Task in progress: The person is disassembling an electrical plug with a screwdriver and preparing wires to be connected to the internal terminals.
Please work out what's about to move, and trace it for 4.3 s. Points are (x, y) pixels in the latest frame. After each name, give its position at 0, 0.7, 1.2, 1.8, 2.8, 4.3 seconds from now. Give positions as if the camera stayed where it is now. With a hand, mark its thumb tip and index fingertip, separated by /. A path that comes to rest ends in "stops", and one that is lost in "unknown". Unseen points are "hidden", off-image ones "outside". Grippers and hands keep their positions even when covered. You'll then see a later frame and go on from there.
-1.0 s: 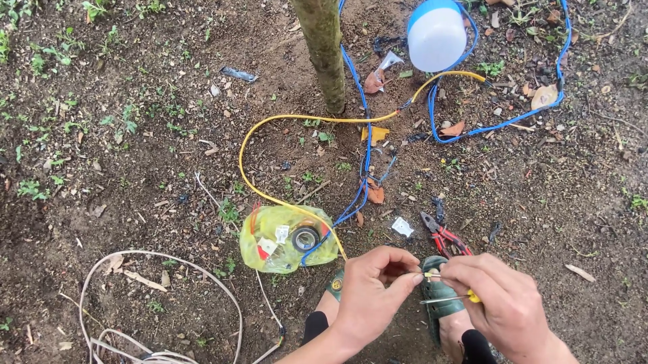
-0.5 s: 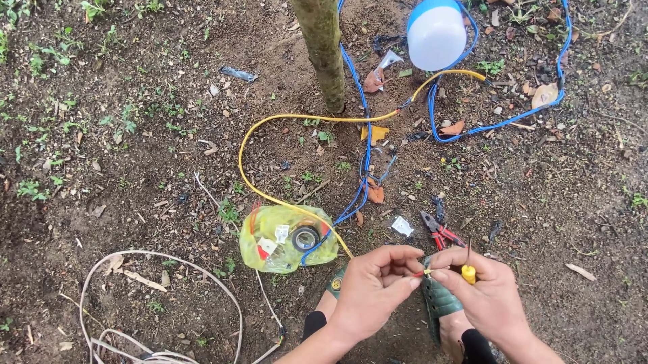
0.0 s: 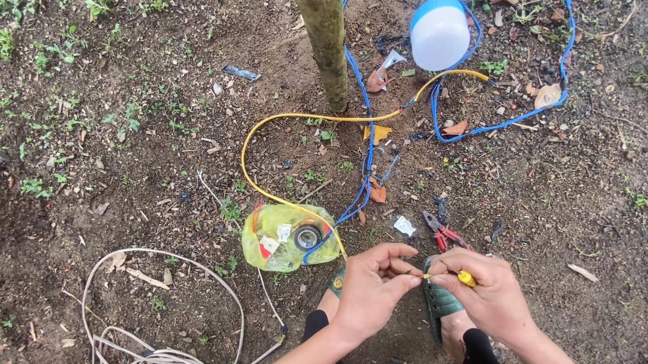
yellow-handled screwdriver: (465, 277) (461, 265) (464, 263) (467, 275) (469, 284) (463, 272)
small brass plug terminal pin: (426, 276) (428, 275) (430, 277) (433, 289) (394, 242) (398, 245)
left hand: (413, 284)/(415, 254) (418, 285)/(422, 271) (421, 285)/(425, 286) (427, 290)/(428, 290) (391, 253)/(392, 247) (395, 257)/(395, 252)
right hand: (434, 282)/(436, 278) (436, 278)/(432, 273) (439, 277)/(438, 277) (437, 292)/(436, 292) (464, 290)/(460, 275) (468, 283)/(462, 267)

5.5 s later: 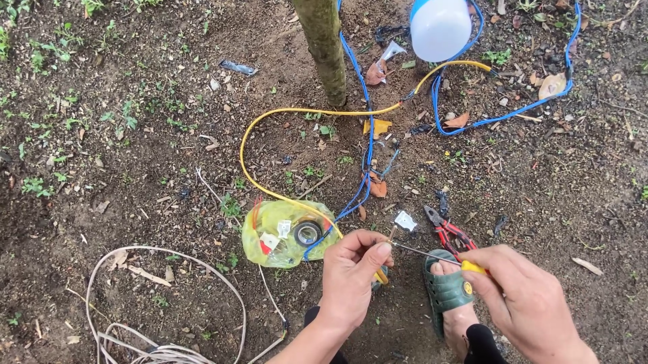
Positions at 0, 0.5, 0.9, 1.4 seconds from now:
right hand: (464, 277)/(468, 254) (466, 269)/(471, 256) (463, 281)/(461, 268) (464, 284)/(459, 268)

